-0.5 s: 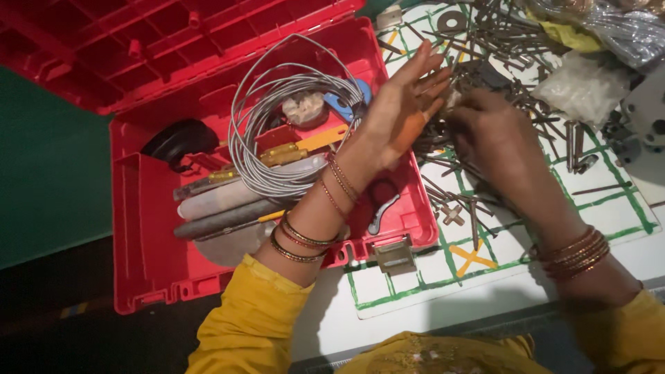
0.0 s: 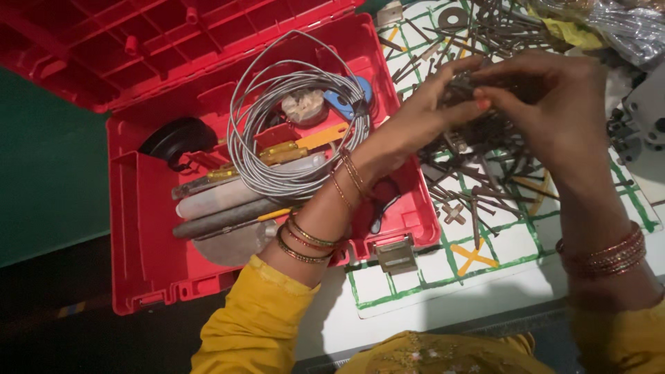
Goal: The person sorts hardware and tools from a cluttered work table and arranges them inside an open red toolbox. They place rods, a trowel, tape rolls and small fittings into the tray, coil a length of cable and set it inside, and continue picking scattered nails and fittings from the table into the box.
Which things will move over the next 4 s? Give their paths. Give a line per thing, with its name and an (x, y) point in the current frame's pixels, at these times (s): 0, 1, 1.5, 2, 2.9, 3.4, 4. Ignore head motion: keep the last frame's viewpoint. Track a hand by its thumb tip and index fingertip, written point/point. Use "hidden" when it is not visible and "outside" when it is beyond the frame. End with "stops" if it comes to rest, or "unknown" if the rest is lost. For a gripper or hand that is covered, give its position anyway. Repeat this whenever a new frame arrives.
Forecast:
bunch of thin dark metal rods: (463, 89) (452, 124) (460, 125) (444, 122) (352, 149) (262, 212) (269, 216)
left hand: (481, 106)/(480, 67) (445, 80)/(459, 73) (458, 74)/(477, 69) (454, 85)/(461, 68) (310, 148)/(312, 138) (234, 221)/(234, 211) (245, 194)/(244, 184)
right hand: (480, 90)/(479, 73) (491, 80)/(494, 52) (458, 154)/(456, 121) (458, 155)/(452, 123) (396, 154)/(391, 141) (314, 221)/(293, 212) (392, 147)/(370, 138)

